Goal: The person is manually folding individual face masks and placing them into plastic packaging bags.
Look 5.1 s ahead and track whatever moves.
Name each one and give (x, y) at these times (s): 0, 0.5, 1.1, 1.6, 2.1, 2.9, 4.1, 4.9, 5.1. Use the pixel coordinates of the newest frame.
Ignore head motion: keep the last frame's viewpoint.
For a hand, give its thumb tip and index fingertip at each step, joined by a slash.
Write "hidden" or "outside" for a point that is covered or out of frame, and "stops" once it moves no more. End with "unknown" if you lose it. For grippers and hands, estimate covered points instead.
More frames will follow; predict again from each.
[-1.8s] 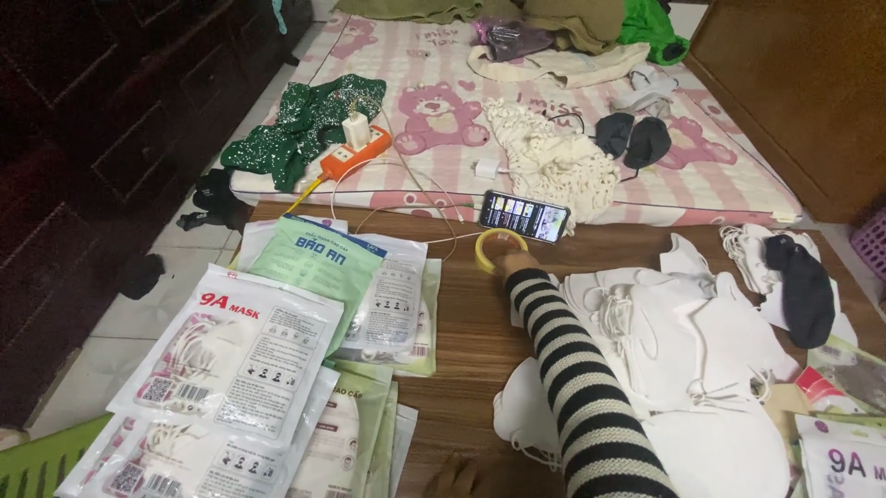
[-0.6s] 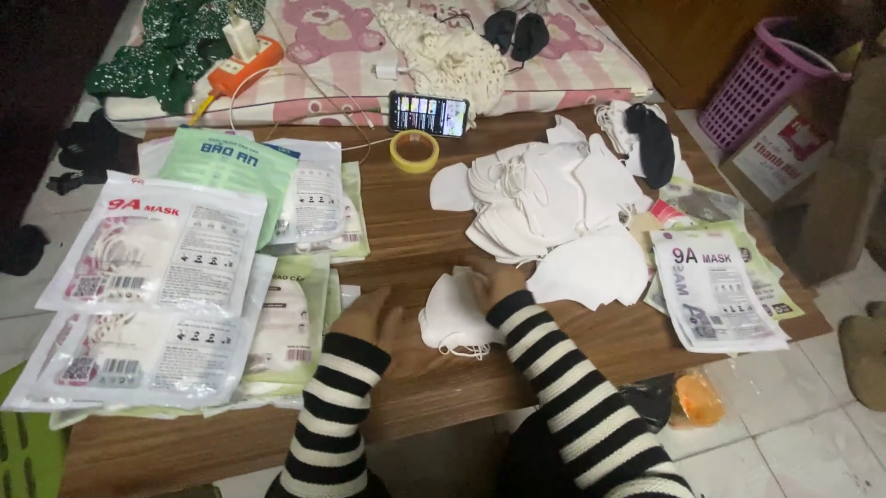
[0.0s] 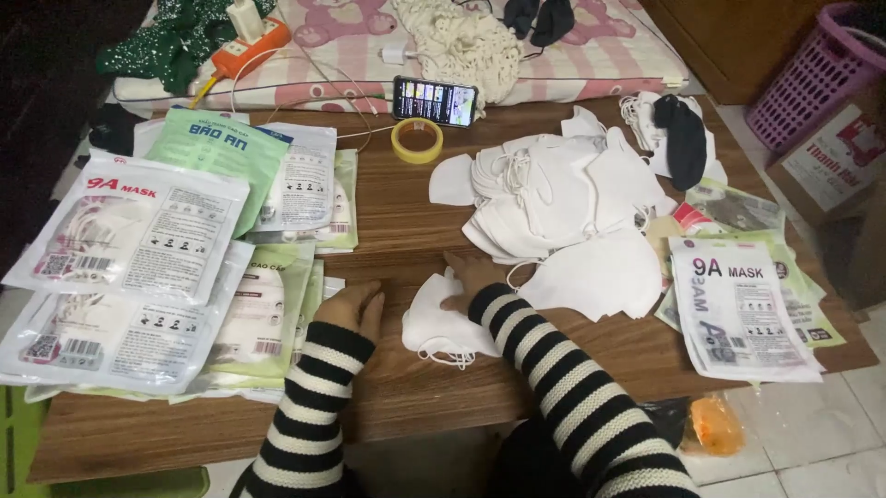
small stack of white masks: (446, 318) (457, 291) (465, 317) (434, 309) (450, 331) hidden (452, 320) stops
bunch of folded white masks: hidden hidden (414, 288) (335, 280) (353, 283) (398, 312) (369, 293) (374, 298) (380, 300)
left hand: (384, 293)/(380, 283) (371, 286)/(369, 280) (397, 271)/(392, 264) (302, 271)/(297, 250) (328, 279)/(328, 261) (383, 299)/(388, 276) (345, 291)/(341, 257) (352, 286)/(359, 276) (354, 284)/(363, 275)
right hand: (440, 302)/(451, 266) (470, 260)/(474, 244) (443, 263)/(443, 259) (434, 302)/(438, 280) (455, 311)/(458, 276) (440, 311)/(437, 302) (461, 280)/(466, 262) (461, 294)/(465, 278) (460, 294)/(463, 277)

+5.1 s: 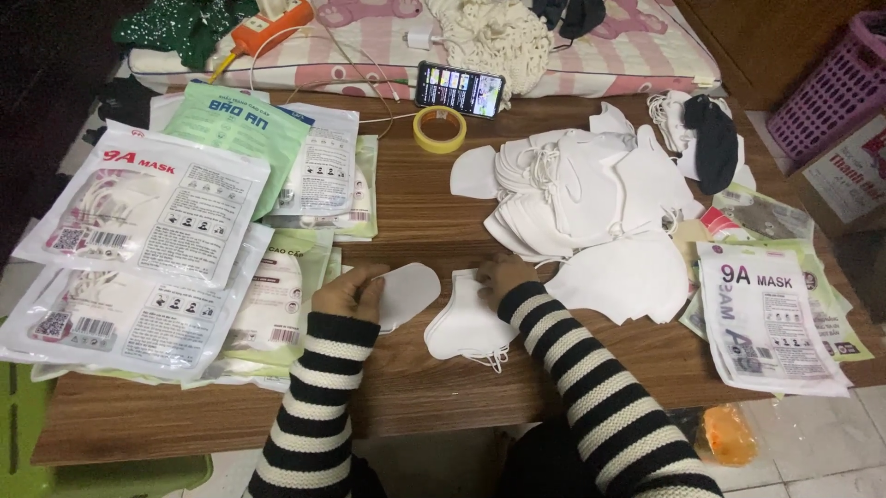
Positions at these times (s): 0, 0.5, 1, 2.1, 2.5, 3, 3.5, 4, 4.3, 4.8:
bunch of folded white masks: (403, 295) (418, 303) (434, 326) (389, 275) (402, 286) (402, 280) (441, 324) (441, 328) (439, 327) (404, 282)
left hand: (377, 276)/(386, 268) (401, 287)/(403, 259) (416, 301)/(407, 260) (357, 270)/(360, 268) (374, 271)/(376, 267) (375, 273)/(381, 268) (422, 297)/(425, 289) (425, 300)/(430, 298) (431, 302)/(429, 293) (382, 274)/(383, 266)
right hand: (478, 291)/(482, 274) (460, 303)/(459, 291) (445, 293)/(447, 286) (472, 288)/(481, 262) (474, 293)/(479, 278) (475, 287)/(475, 271) (460, 292)/(457, 280) (452, 295)/(452, 283) (448, 292)/(449, 281) (469, 284)/(476, 260)

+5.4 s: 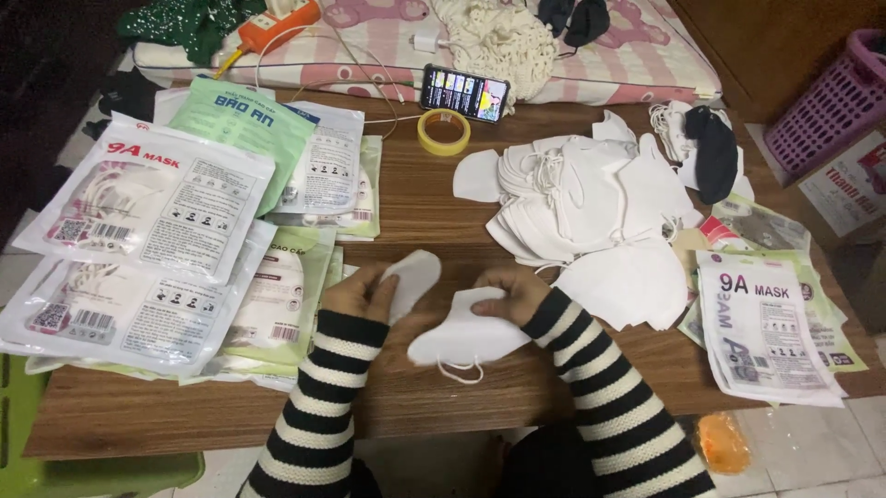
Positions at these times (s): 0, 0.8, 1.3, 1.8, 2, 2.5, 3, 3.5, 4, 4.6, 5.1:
small stack of white masks: (468, 333) (444, 338) hidden hidden hidden hidden hidden hidden hidden hidden hidden
bunch of folded white masks: (410, 282) (438, 329) (427, 300) (428, 301) (426, 298) (415, 288) (413, 285) (413, 282) (415, 284) (429, 300) (433, 302)
thick stack of white masks: (623, 284) (623, 284) (626, 283) (609, 285) (608, 281) (583, 298) (535, 325) (529, 342) (520, 348) (529, 319) (530, 320)
left hand: (392, 277)/(394, 272) (432, 304)/(434, 293) (403, 283)/(403, 272) (406, 284)/(407, 272) (404, 284)/(407, 272) (390, 274)/(390, 263) (388, 270)/(389, 258) (387, 272)/(389, 259) (389, 272)/(392, 260) (406, 283)/(407, 270) (410, 287)/(409, 274)
right hand: (472, 306)/(470, 295) (443, 307)/(445, 301) (586, 262)/(583, 253) (619, 284)/(699, 261) (634, 288)/(697, 273) (599, 299)/(653, 214) (516, 287)/(547, 239) (513, 322)/(520, 277) (541, 326)/(562, 319) (565, 283)/(569, 269) (559, 309)/(575, 288)

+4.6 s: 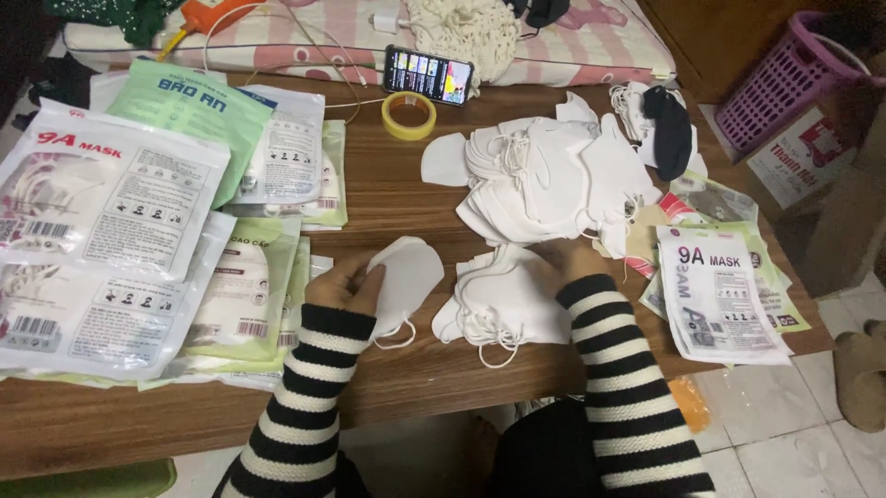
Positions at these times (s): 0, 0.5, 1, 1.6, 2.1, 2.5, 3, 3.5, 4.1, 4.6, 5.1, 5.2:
bunch of folded white masks: (401, 284) (406, 286) (405, 282) (423, 324) (421, 324) (418, 317) (412, 306) (406, 293) (405, 292) (412, 311) (404, 306) (400, 317)
thick stack of white masks: (503, 299) (503, 300) (533, 286) (533, 286) (533, 286) (533, 286) (493, 305) (499, 301) (494, 304) (531, 279) stops
left hand: (377, 268)/(378, 255) (382, 272)/(380, 259) (384, 271)/(383, 260) (403, 289)/(410, 284) (415, 298)/(416, 282) (406, 295)/(410, 274) (395, 291)/(405, 282) (396, 280)/(397, 278) (399, 285)/(397, 279) (434, 314)/(424, 298) (389, 260)/(405, 286) (414, 282)/(415, 301)
right hand: (536, 262)/(539, 248) (531, 287)/(545, 266) (510, 287)/(506, 274) (444, 291)/(442, 280) (437, 290)/(436, 280) (422, 303)/(427, 269) (488, 264)/(485, 244) (527, 282)/(541, 256) (501, 285)/(505, 273) (426, 309)/(424, 292) (447, 313)/(443, 299) (435, 303)/(433, 290)

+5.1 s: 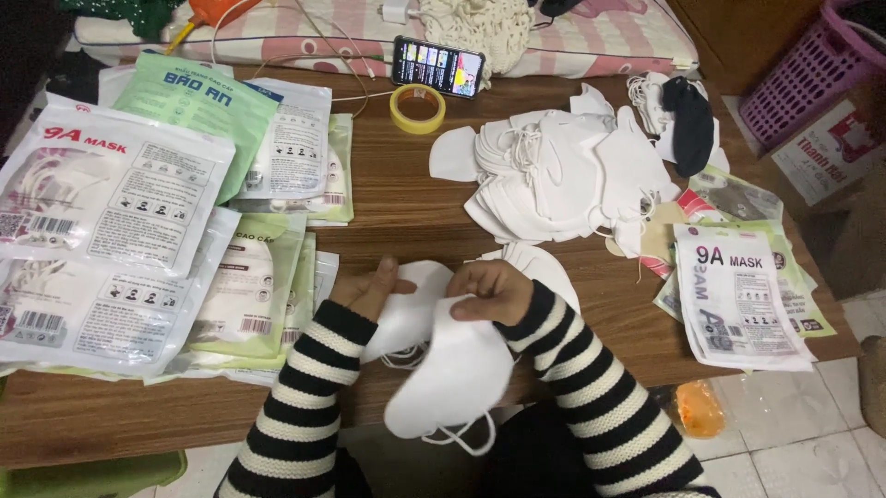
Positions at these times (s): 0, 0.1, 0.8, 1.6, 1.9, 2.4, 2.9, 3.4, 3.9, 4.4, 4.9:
bunch of folded white masks: (407, 307) (403, 318) (415, 312) (415, 306) (413, 294) (436, 324) (435, 331) (404, 291) (402, 288) (437, 305) (432, 311)
thick stack of white masks: (539, 278) (539, 278) (509, 299) (511, 301) (496, 309) (536, 281) (536, 281) (501, 301) (497, 304) (527, 298) (527, 298)
left hand: (392, 260)/(409, 286) (418, 282)/(418, 301) (403, 290)/(401, 286) (393, 275)/(384, 263) (398, 269)/(395, 266) (423, 297)/(427, 289) (431, 301)/(437, 293) (381, 271)/(385, 261) (376, 265)/(381, 260) (397, 274)/(405, 277) (406, 283)/(411, 277)
right hand: (450, 314)/(447, 300) (439, 304)/(437, 290) (528, 287)/(539, 261) (540, 270)/(540, 258) (512, 266)/(508, 258) (459, 292)/(460, 283) (448, 298)/(449, 288) (513, 281)/(525, 252) (510, 268)/(514, 256) (465, 272)/(470, 269) (452, 278)/(458, 272)

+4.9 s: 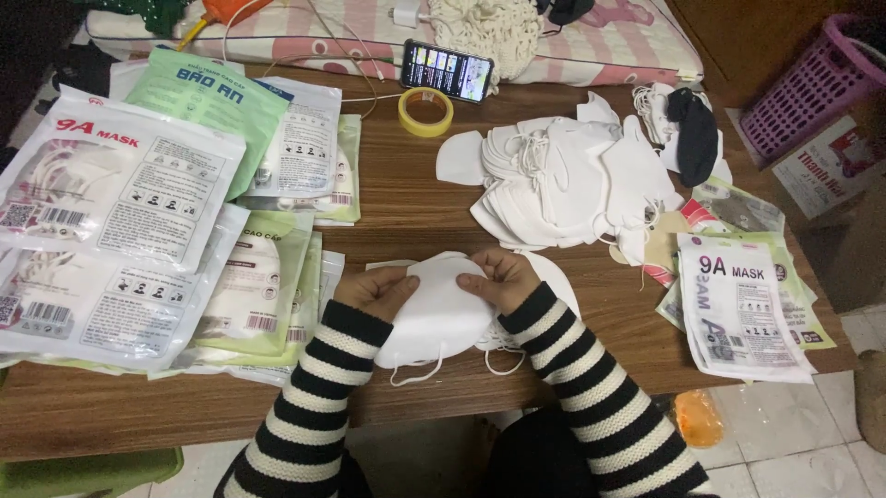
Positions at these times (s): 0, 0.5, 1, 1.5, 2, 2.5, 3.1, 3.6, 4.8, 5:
bunch of folded white masks: (436, 310) (414, 287) (418, 289) (428, 296) (440, 321) (441, 318) (426, 299) (424, 299) (437, 326) (436, 327)
thick stack of white masks: (540, 290) (509, 301) (509, 303) (521, 288) (521, 288) (521, 288) (512, 300) (503, 303) (538, 286) (538, 286)
left hand: (411, 282)/(415, 276) (391, 263)/(393, 253) (394, 266)/(396, 256) (415, 281)/(420, 274) (428, 296)/(431, 291) (426, 296)/(430, 289) (408, 281)/(408, 274) (406, 272)/(402, 275) (427, 294)/(429, 289) (429, 295)/(431, 290)
right hand: (457, 278)/(462, 272) (534, 278)/(546, 249) (532, 285)/(546, 268) (485, 317)/(485, 303) (453, 299)/(456, 288) (456, 297)/(458, 283) (535, 282)/(546, 255) (537, 250)/(537, 244) (456, 287)/(452, 279) (452, 290)/(449, 281)

